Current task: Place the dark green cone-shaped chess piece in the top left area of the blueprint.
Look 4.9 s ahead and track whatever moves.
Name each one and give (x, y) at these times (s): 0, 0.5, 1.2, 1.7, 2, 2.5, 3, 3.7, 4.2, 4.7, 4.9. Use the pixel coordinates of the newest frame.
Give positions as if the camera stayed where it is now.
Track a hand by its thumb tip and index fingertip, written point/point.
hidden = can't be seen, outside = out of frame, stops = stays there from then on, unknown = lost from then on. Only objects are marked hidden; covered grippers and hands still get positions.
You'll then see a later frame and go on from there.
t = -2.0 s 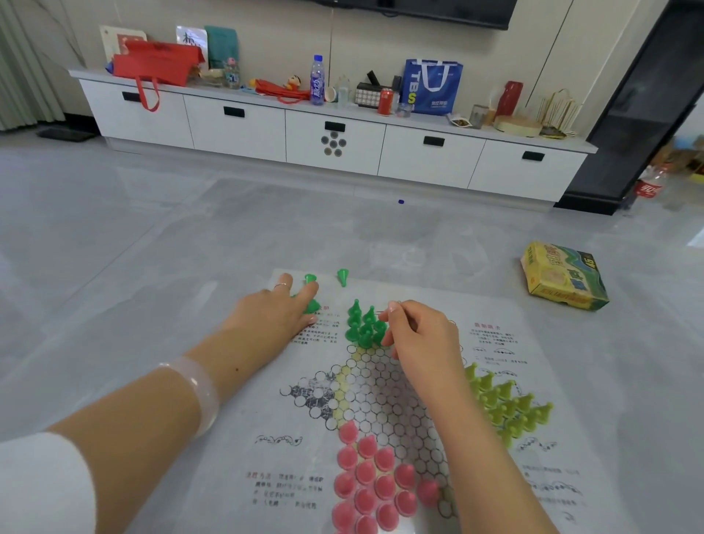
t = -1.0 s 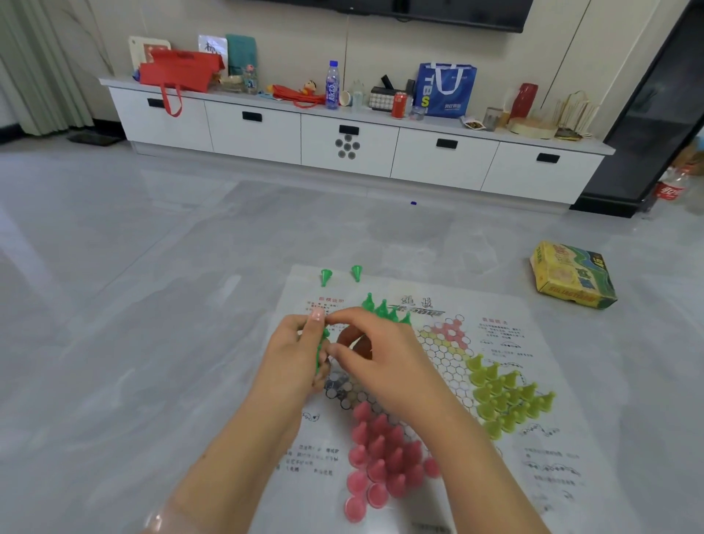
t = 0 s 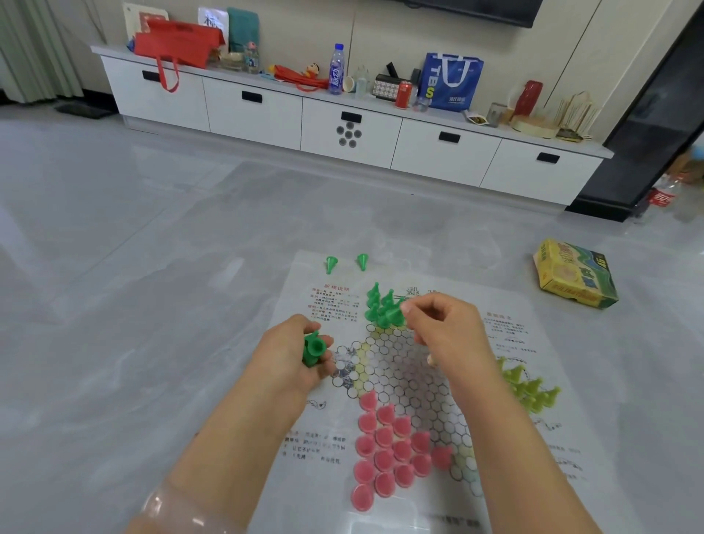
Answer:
bunch of dark green cone pieces: (313, 349) (319, 339) (319, 340) (321, 340) (327, 347) (327, 342) (322, 346) (321, 343) (319, 343) (320, 345) (327, 340)
dark green cone piece: (396, 316) hidden hidden hidden hidden hidden (411, 314) stops
dark green cone piece: hidden hidden hidden hidden (343, 323) (359, 306) (441, 291) (435, 307) (422, 321) stops
left hand: (319, 329)/(325, 330) (322, 315)/(329, 315) (325, 316)/(334, 315) (323, 323)/(334, 312) (333, 309)/(346, 318) (324, 324)/(336, 308) (325, 326)/(336, 314) (324, 322)/(335, 310) (323, 321)/(335, 310) (323, 328)/(331, 310) (331, 322)/(339, 313)
right hand: (403, 302)/(397, 307) (379, 308)/(374, 315) (375, 309)/(372, 313) (383, 293)/(379, 299) (346, 299)/(334, 313) (360, 299)/(350, 298) (436, 297)/(443, 277) (443, 301)/(436, 296) (431, 311)/(425, 307) (428, 312)/(425, 300) (428, 275)/(419, 271)

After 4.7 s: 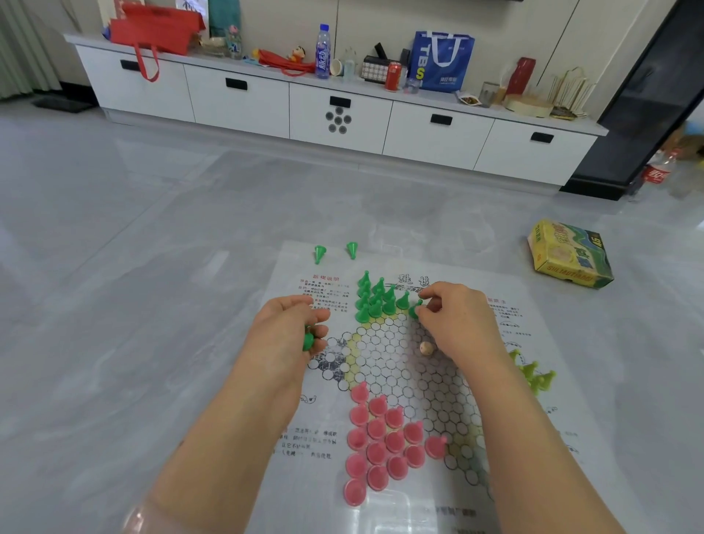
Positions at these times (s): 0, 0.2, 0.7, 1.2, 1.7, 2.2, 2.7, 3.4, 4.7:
bunch of dark green cone pieces: (308, 338) (315, 332) (316, 334) hidden hidden hidden hidden hidden (315, 322)
dark green cone piece: hidden hidden (323, 309) (394, 262) (445, 264) (438, 286) (420, 306) (405, 309) (407, 313)
dark green cone piece: (352, 249) (352, 249) (352, 249) (352, 249) (352, 249) (345, 246) (288, 274) (290, 273) (329, 292)
left hand: (310, 320)/(318, 302) (319, 313)/(327, 304) (318, 286)/(335, 304) (297, 290)/(323, 267) (364, 246)/(355, 231) (347, 246)/(339, 251) (291, 285)/(295, 265) (291, 282)/(309, 269) (323, 280)/(333, 295)
right hand: (420, 300)/(417, 288) (418, 261)/(408, 258) (328, 308)/(322, 304) (399, 259)/(395, 263) (453, 262)/(446, 264) (442, 277)/(436, 282) (409, 289)/(411, 294) (404, 296)/(401, 300) (459, 292)/(445, 286)

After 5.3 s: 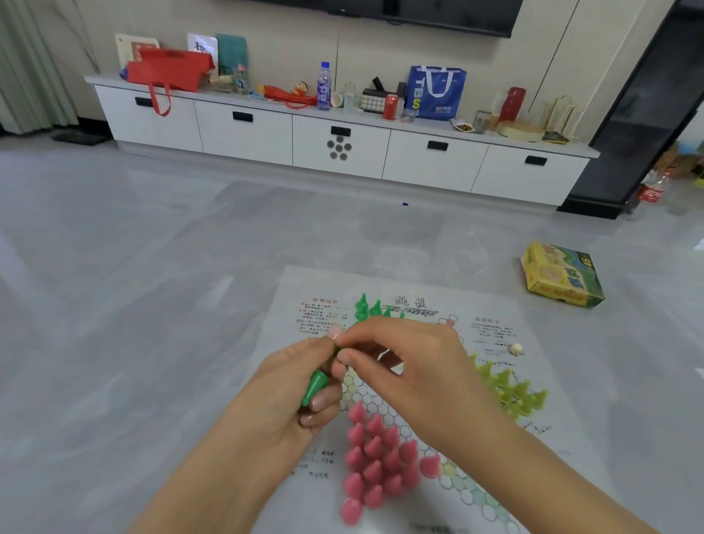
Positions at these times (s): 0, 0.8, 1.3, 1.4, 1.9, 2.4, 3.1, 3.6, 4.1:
bunch of dark green cone pieces: (315, 388) (290, 380) (288, 382) (292, 383) (290, 387) (307, 383) (294, 372) (306, 388) (295, 383)
dark green cone piece: (353, 326) (384, 342) (385, 339) (385, 338) (385, 339) hidden hidden hidden hidden
dark green cone piece: hidden hidden hidden hidden hidden (312, 356) (326, 366) (371, 336) (373, 344)
left hand: (341, 335)/(338, 361) (307, 354)/(312, 352) (300, 366)/(306, 354) (297, 369)/(307, 350) (296, 369)/(305, 354) (311, 367)/(326, 355) (316, 367)/(332, 363) (309, 368)/(328, 363) (295, 368)/(318, 359)
right hand: (337, 352)/(323, 346) (387, 328)/(381, 334) (387, 325)/(381, 331) (387, 326)/(382, 331) (388, 325)/(382, 328) (321, 373)/(308, 364) (320, 367)/(302, 358) (368, 330)/(361, 327) (376, 331)/(370, 328)

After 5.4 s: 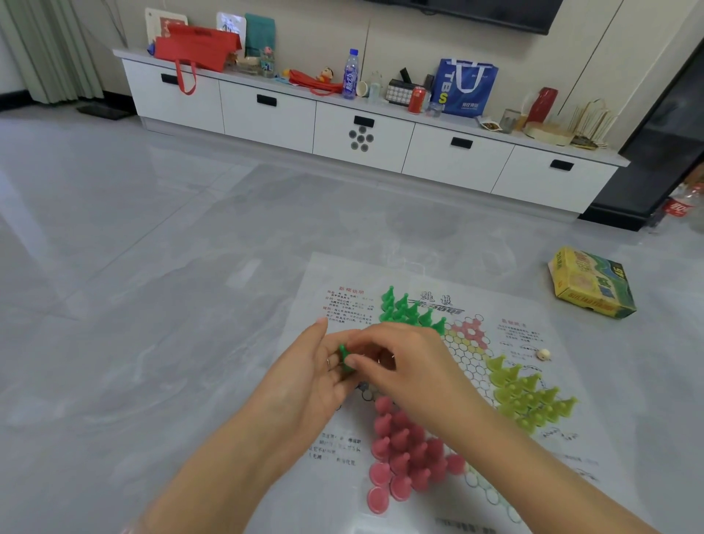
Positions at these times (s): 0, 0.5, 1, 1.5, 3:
dark green cone piece: (343, 352) (419, 314) (385, 341) (385, 341) (392, 342)
small cream die: (543, 355) (543, 355) (543, 355) (543, 355) (448, 370)
left hand: (327, 320)/(381, 338) (353, 329)/(368, 313) (357, 393)/(345, 332) (357, 388)/(346, 328) (348, 382)/(343, 324)
right hand: (344, 355)/(335, 347) (408, 309)/(406, 308) (388, 328)/(384, 327) (388, 330)/(384, 327) (434, 368)/(422, 349)

